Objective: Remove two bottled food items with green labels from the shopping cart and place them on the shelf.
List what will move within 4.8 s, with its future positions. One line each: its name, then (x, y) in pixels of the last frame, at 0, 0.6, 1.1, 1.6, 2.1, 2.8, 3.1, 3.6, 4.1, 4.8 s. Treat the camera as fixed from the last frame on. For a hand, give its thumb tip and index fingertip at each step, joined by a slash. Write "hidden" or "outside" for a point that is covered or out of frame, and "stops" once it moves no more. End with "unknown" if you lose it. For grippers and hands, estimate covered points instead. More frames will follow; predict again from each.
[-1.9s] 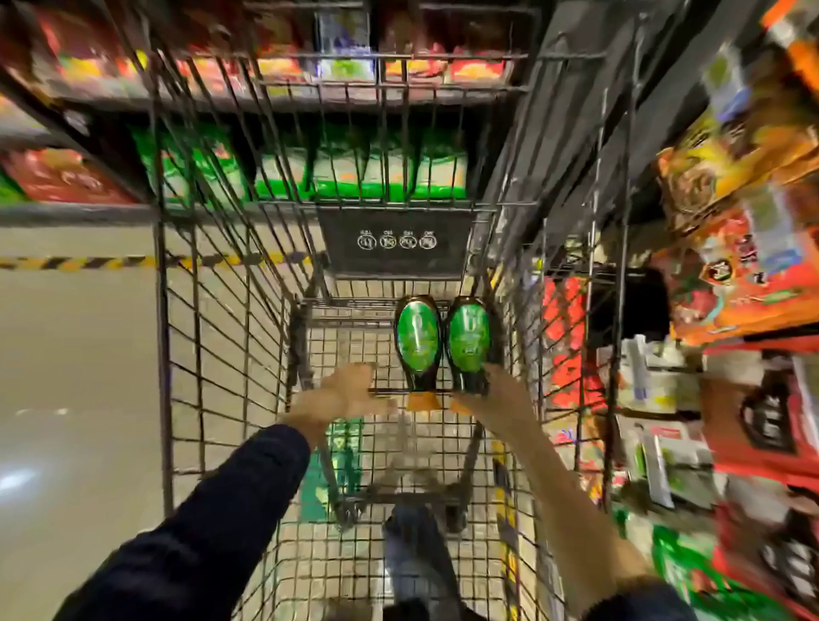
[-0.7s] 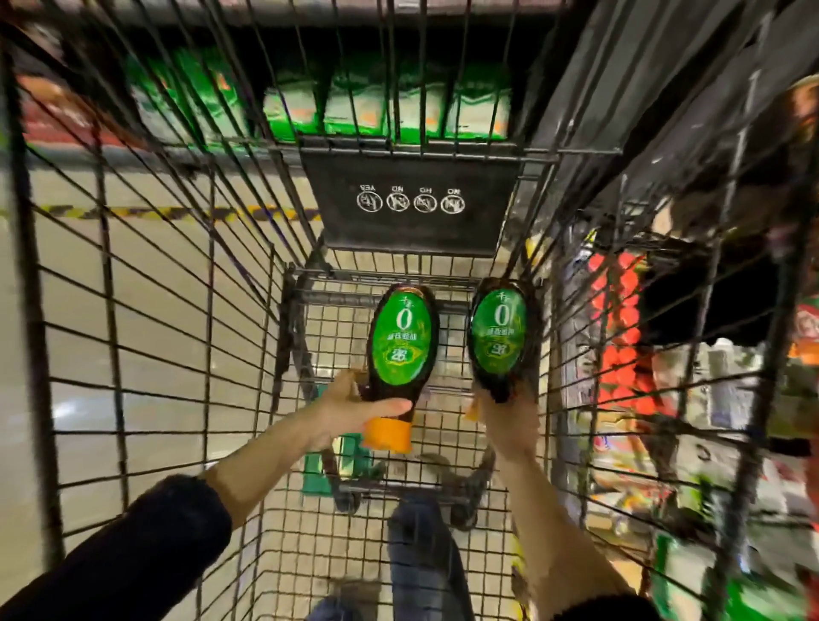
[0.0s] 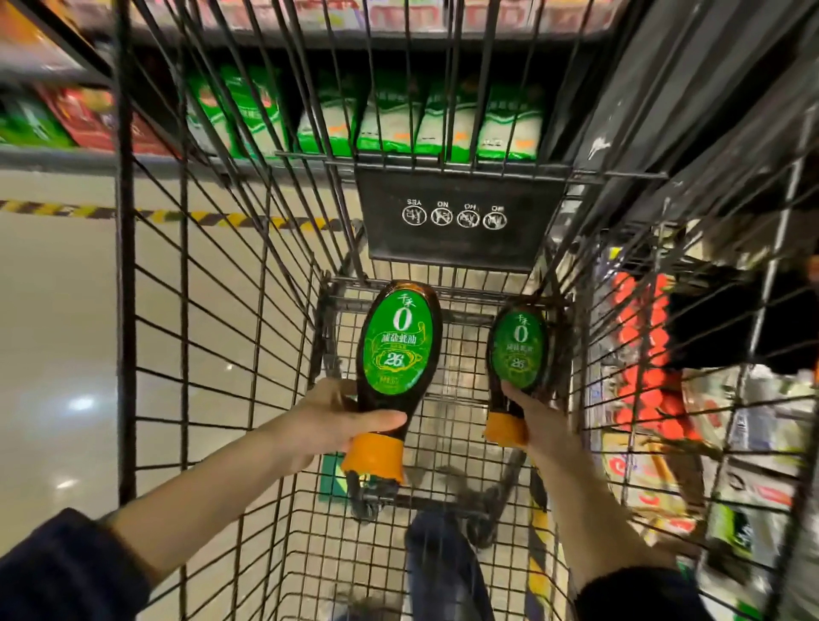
green-label oyster sauce bottle with orange cap: (394, 374) (281, 372) hidden hidden hidden hidden hidden hidden hidden hidden
green-label oyster sauce bottle with orange cap: (517, 366) (540, 310) hidden hidden hidden hidden hidden hidden hidden hidden
left hand: (403, 423)/(399, 400) (334, 485)/(338, 376) unknown
right hand: (496, 373)/(518, 386) (509, 356)/(489, 344) unknown

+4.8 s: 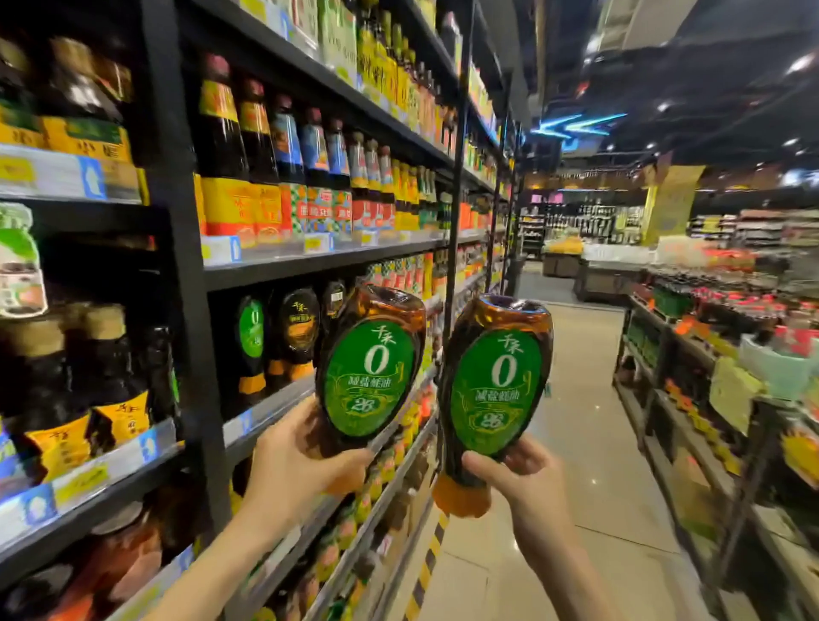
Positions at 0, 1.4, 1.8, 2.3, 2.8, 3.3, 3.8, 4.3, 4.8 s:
green-label oyster sauce bottle with orange cap: (366, 384) (274, 334) (264, 338) (261, 345) (275, 335) (293, 313) (260, 346) (237, 359) (229, 361)
green-label oyster sauce bottle with orange cap: (494, 397) (298, 330) (271, 345) (270, 347) (271, 347) (285, 329) stops
left hand: (387, 461)/(353, 396) (305, 364)/(256, 356) (303, 371)/(247, 363) (302, 372)/(242, 369) (313, 368)/(258, 359) (304, 363)/(275, 335) (265, 390)/(238, 367) (253, 394)/(209, 403) (238, 393)/(195, 404)
right hand: (459, 475)/(470, 430) (295, 360)/(297, 342) (280, 369)/(273, 353) (278, 371)/(268, 355) (282, 367)/(276, 353) (301, 310)/(290, 278) (267, 336)/(251, 316) (235, 336)/(222, 310) (228, 341)/(224, 311)

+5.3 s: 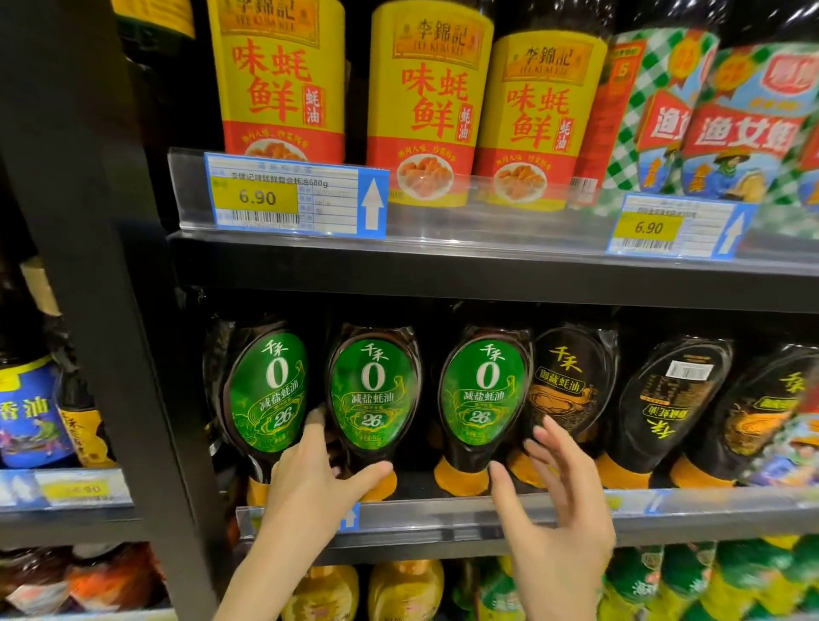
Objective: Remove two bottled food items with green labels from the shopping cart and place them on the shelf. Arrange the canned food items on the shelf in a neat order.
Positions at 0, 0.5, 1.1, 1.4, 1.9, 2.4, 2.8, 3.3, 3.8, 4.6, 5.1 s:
green-label oyster sauce bottle with orange cap: (374, 405) (373, 404) (378, 406) (377, 405) (377, 411) (376, 426) (376, 426) hidden hidden hidden hidden
left hand: (391, 464)/(326, 400) (394, 458)/(300, 376) (403, 457)/(312, 372) (403, 460)/(321, 374) (399, 459)/(305, 384) outside outside unknown
right hand: (483, 471)/(537, 412) (449, 460)/(528, 365) (455, 458)/(517, 365) (449, 457)/(517, 372) (458, 461)/(524, 374) outside/(444, 552) outside outside outside outside outside

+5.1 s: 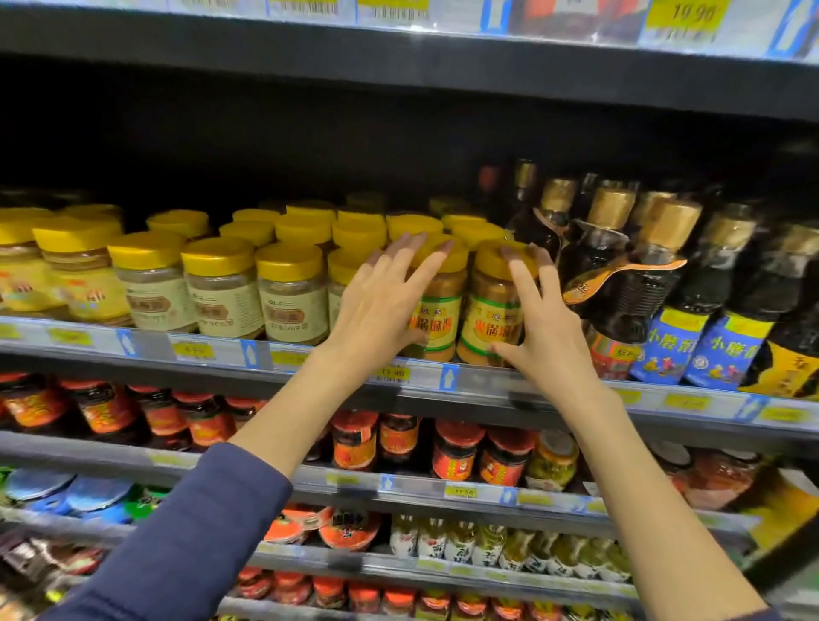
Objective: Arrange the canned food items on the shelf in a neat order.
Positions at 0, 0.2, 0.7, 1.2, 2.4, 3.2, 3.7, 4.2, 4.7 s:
left hand: (423, 343)/(441, 243) (425, 336)/(445, 242) (350, 331)/(361, 224) (248, 330)/(240, 225) (276, 326)/(283, 236) (139, 318)/(147, 222) (145, 315)/(159, 241) (134, 307)/(140, 217) outside
right hand: (492, 343)/(509, 251) (491, 342)/(508, 252) (472, 335)/(502, 240) (357, 328)/(363, 247) (357, 327)/(360, 253) (229, 338)/(224, 257) (235, 320)/(231, 255) (196, 301)/(199, 229) (72, 298)/(67, 213)

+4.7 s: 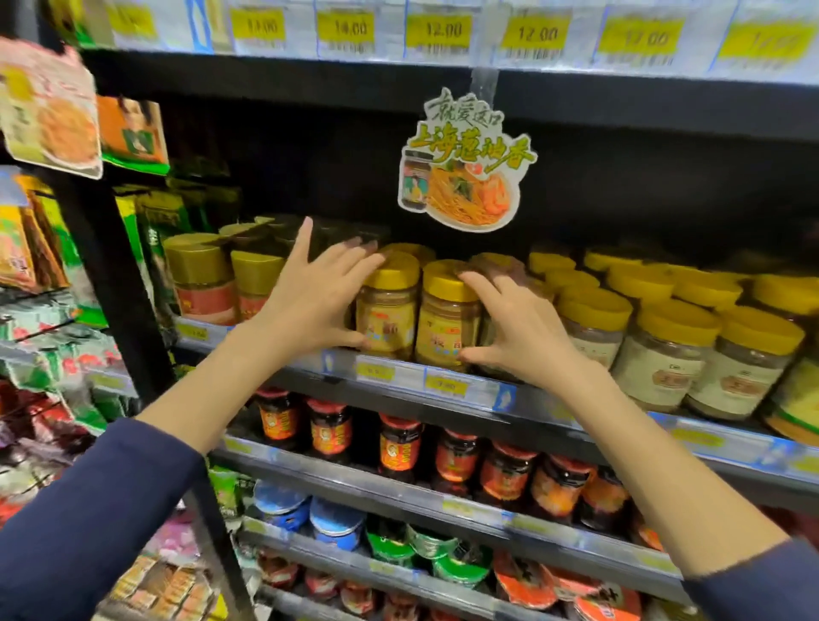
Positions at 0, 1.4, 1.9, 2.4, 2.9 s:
left hand: (361, 348)/(371, 255) (323, 317)/(329, 224) (240, 322)/(252, 242) (263, 320)/(278, 242) (271, 315)/(283, 239)
right hand: (455, 348)/(457, 264) (385, 312)/(392, 230) (315, 335)/(312, 263) (321, 342)/(315, 264) (324, 341)/(324, 264)

